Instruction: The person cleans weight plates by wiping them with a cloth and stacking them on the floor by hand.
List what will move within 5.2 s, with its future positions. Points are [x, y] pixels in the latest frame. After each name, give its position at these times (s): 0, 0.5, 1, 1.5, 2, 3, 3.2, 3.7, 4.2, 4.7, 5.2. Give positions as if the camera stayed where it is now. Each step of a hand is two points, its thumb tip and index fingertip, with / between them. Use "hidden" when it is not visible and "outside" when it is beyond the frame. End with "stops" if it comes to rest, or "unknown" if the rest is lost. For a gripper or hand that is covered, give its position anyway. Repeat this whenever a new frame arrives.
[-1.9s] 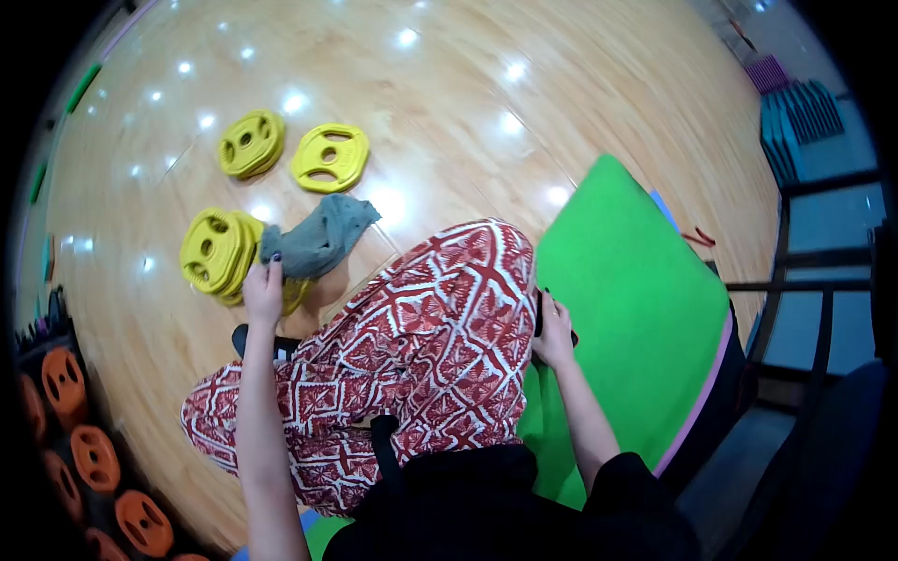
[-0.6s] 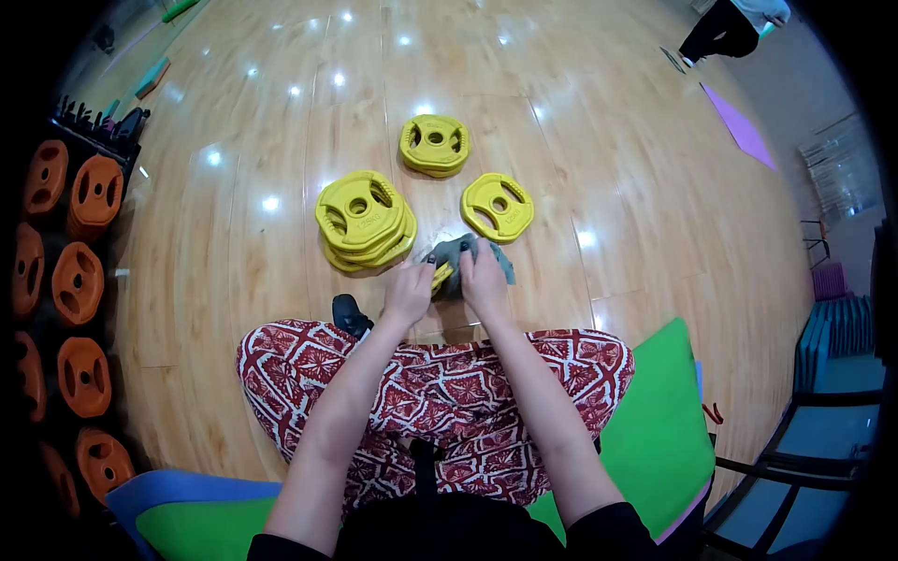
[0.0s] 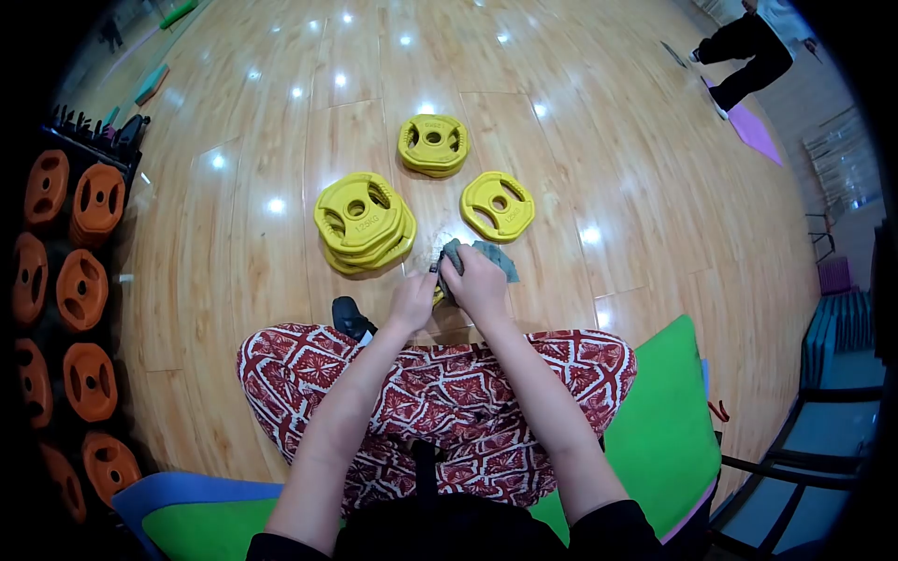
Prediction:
grey-green cleaning cloth: [474, 261] [488, 268] [464, 269] [474, 251] [475, 259] [493, 262] [492, 264] [467, 262] [447, 266] [474, 271] [487, 253]
yellow weight plate: [439, 290] [459, 289] [454, 286] [439, 290] [450, 287] [435, 292] [432, 295] [423, 290] [430, 288] [435, 293] [439, 298]
left hand: [432, 273]/[435, 285] [437, 292]/[438, 294] [438, 285]/[439, 289] [433, 278]/[434, 289] [431, 288]/[430, 290] [436, 306]/[428, 296] [436, 313]/[432, 292] [434, 304]/[429, 285] [439, 307]/[435, 292] [441, 307]/[434, 282] [445, 320]/[439, 303]
right hand: [447, 259]/[459, 261] [509, 236]/[513, 238] [480, 249]/[490, 257] [459, 259]/[474, 269] [487, 242]/[494, 250] [465, 252]/[476, 258] [460, 256]/[470, 266] [448, 258]/[461, 270] [453, 248]/[466, 256] [424, 280]/[440, 291] [459, 255]/[472, 264]

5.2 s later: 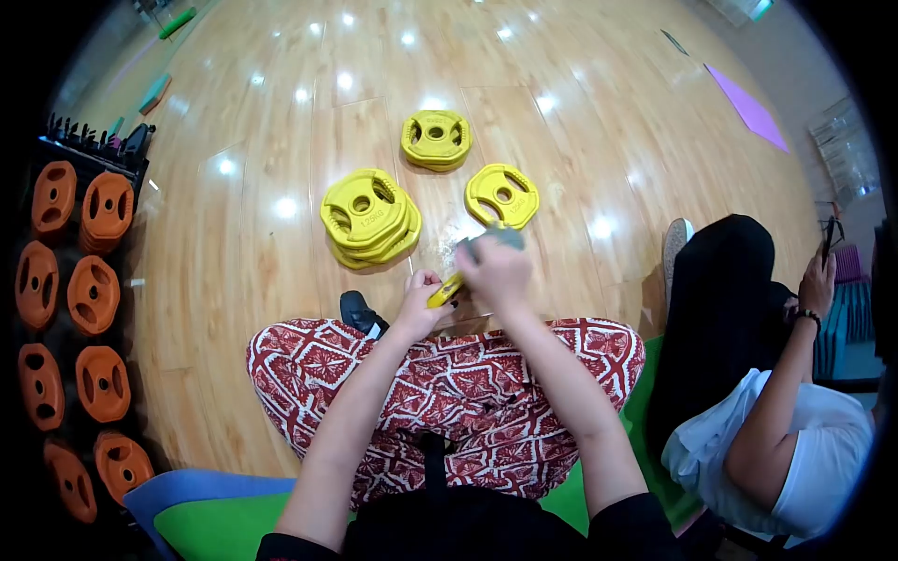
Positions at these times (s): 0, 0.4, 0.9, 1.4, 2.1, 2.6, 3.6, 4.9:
grey-green cleaning cloth: [491, 244] [472, 265] [480, 255] [476, 259] [493, 237] [504, 223] [482, 245] [473, 247]
yellow weight plate: [446, 290] [451, 278] [439, 297] [441, 283] [444, 264] [457, 240] [462, 244] [436, 240]
left hand: [453, 313]/[447, 296] [451, 307]/[443, 296] [454, 307]/[448, 289] [444, 296]/[439, 287] [443, 287]/[437, 277] [456, 266]/[451, 259] [456, 266]/[447, 256] [422, 257]/[433, 234]
right hand: [463, 246]/[477, 255] [482, 238]/[491, 248] [445, 274]/[460, 282] [433, 293]/[445, 297] [518, 198]/[508, 212] [528, 190]/[529, 200] [473, 221]/[476, 224] [463, 232]/[469, 230]

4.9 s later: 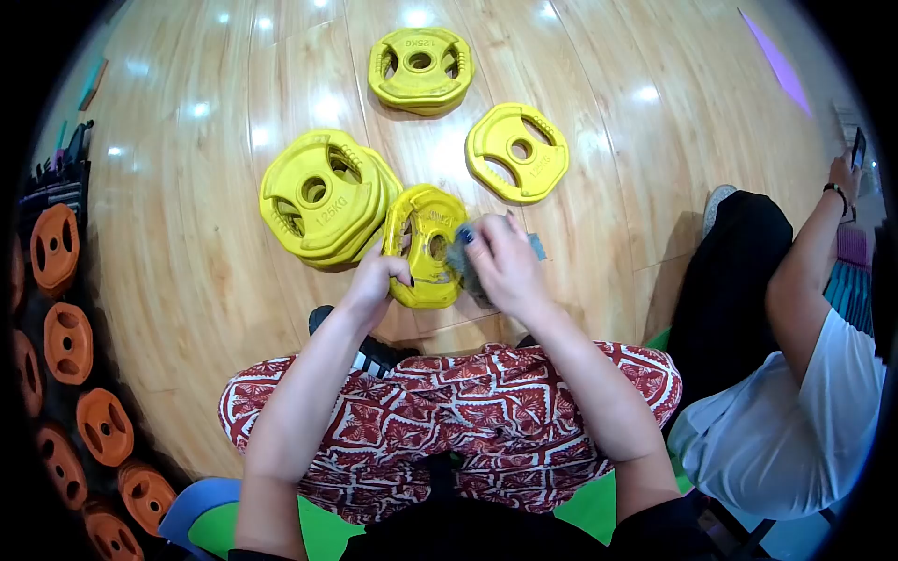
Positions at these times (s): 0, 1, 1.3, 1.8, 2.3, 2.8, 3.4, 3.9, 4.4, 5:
grey-green cleaning cloth: [481, 264] [504, 251] [509, 253] [513, 243] [522, 240] [529, 244] [531, 241] [527, 243] [532, 245] [536, 248]
yellow weight plate: [427, 245] [447, 249] [448, 249] [438, 251] [444, 258] [451, 264] stops
left hand: [409, 278]/[422, 232] [436, 292]/[437, 234] [435, 294]/[432, 227] [430, 275]/[430, 253] [433, 296]/[424, 290] [446, 291]/[449, 272] [438, 294]/[442, 285] [444, 291]/[444, 286] [437, 289]/[443, 276] [435, 289]/[440, 277]
right hand: [466, 242]/[475, 236] [454, 292]/[444, 246] [457, 295]/[442, 265] [473, 268]/[480, 224] [482, 265]/[483, 239] [471, 248]/[468, 232] [461, 225]/[470, 229] [450, 231]/[457, 241] [451, 232]/[458, 240] [466, 222]/[472, 232]

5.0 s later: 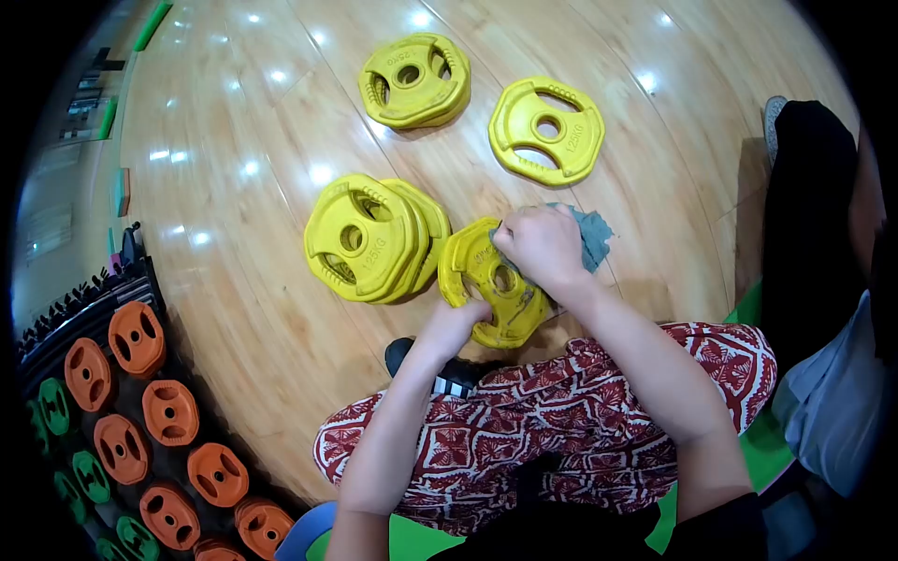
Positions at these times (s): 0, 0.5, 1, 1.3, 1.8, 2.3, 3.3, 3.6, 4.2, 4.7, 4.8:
grey-green cleaning cloth: [584, 238] [578, 239] [576, 245] [578, 244] [596, 242] [592, 242] [604, 243] [596, 241] stops
right hand: [502, 231]/[512, 239] [486, 249]/[496, 252] [481, 258]/[491, 262] [484, 247]/[494, 253] [521, 226]/[529, 231] [508, 220]/[518, 225] [526, 213]/[532, 220] [514, 222]/[521, 227] [493, 235]/[502, 243] [489, 240]/[500, 246] [501, 236]/[508, 241]

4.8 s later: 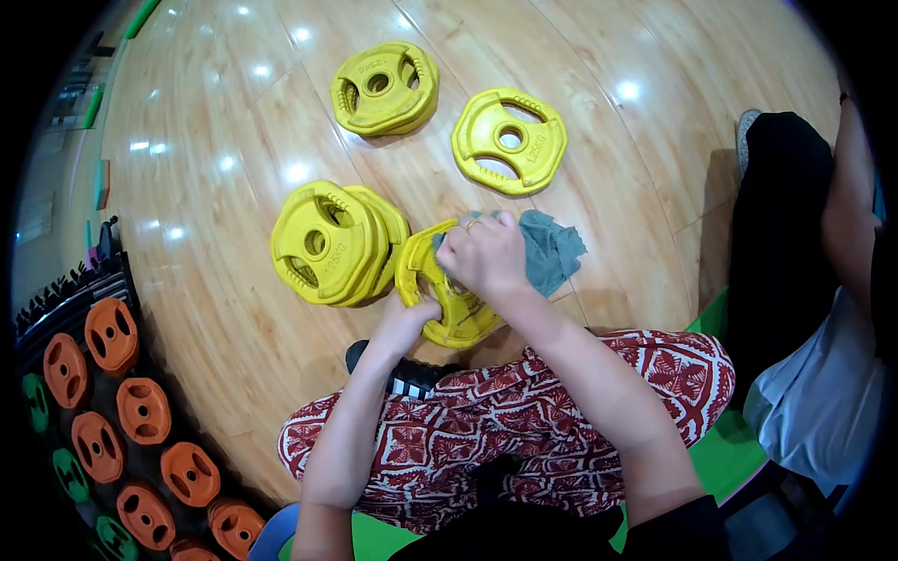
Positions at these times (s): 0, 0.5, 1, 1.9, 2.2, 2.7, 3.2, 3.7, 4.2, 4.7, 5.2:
grey-green cleaning cloth: [544, 251] [494, 255] [497, 268] [471, 287] [469, 294] [470, 295] [489, 284] [452, 309] [465, 304] [460, 306] [499, 276]
yellow weight plate: [450, 283] [457, 280] [465, 286] [431, 281] [432, 278] [435, 281] [431, 279] [435, 273] [436, 269] [439, 267] [451, 271]
left hand: [438, 308]/[438, 297] [450, 301]/[452, 290] [466, 331]/[457, 322] [430, 327]/[424, 319] [431, 326]/[426, 318] [432, 330]/[426, 320] [435, 314]/[420, 307] [435, 314]/[431, 306] [444, 322]/[434, 291] [445, 318]/[438, 291] [443, 320]/[444, 295]
right hand: [453, 244]/[461, 249] [488, 234]/[508, 226] [479, 242]/[501, 246] [464, 252]/[480, 260] [460, 263]/[477, 273] [461, 266]/[479, 276] [478, 229]/[499, 241] [440, 281]/[454, 283] [451, 254]/[466, 261] [447, 267]/[461, 274] [487, 207]/[506, 214]

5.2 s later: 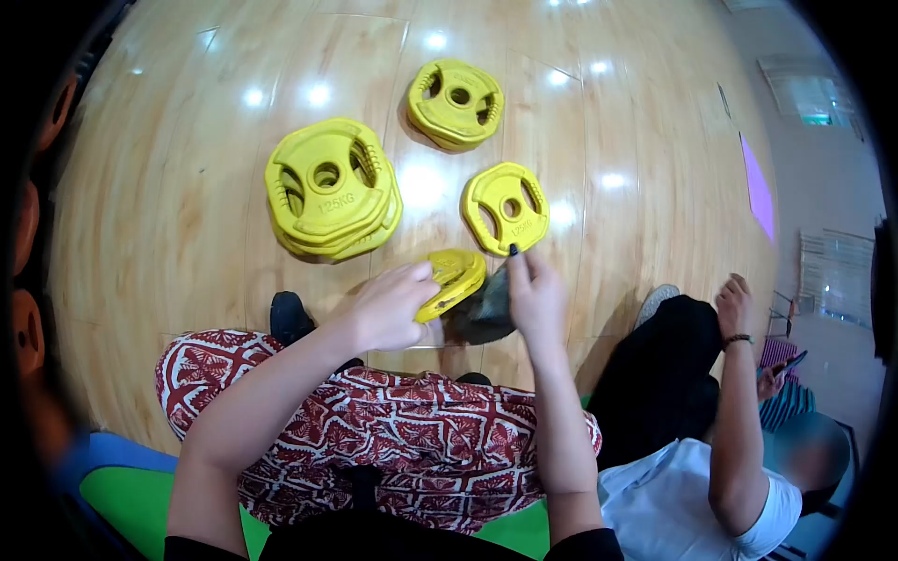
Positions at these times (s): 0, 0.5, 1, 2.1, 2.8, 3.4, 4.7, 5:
grey-green cleaning cloth: [485, 307] [492, 305] [472, 314] [468, 292] [458, 288] [487, 289] [480, 323] [480, 323]
yellow weight plate: [449, 283] [428, 297] [422, 285] [431, 284] [425, 288] [412, 283] [407, 292] [408, 292]
left hand: [419, 319]/[429, 299] [417, 331]/[437, 317] [418, 322]/[396, 232] [410, 310]/[435, 242] [420, 314]/[425, 258] [406, 274]/[403, 258] [390, 284]/[363, 274] [390, 284]/[363, 272]
right hand: [512, 256]/[515, 268] [510, 269]/[514, 275] [468, 289]/[475, 289] [442, 277]/[453, 266] [468, 261]/[475, 248] [508, 253]/[518, 239] [422, 331]/[419, 319] [411, 325]/[409, 311]

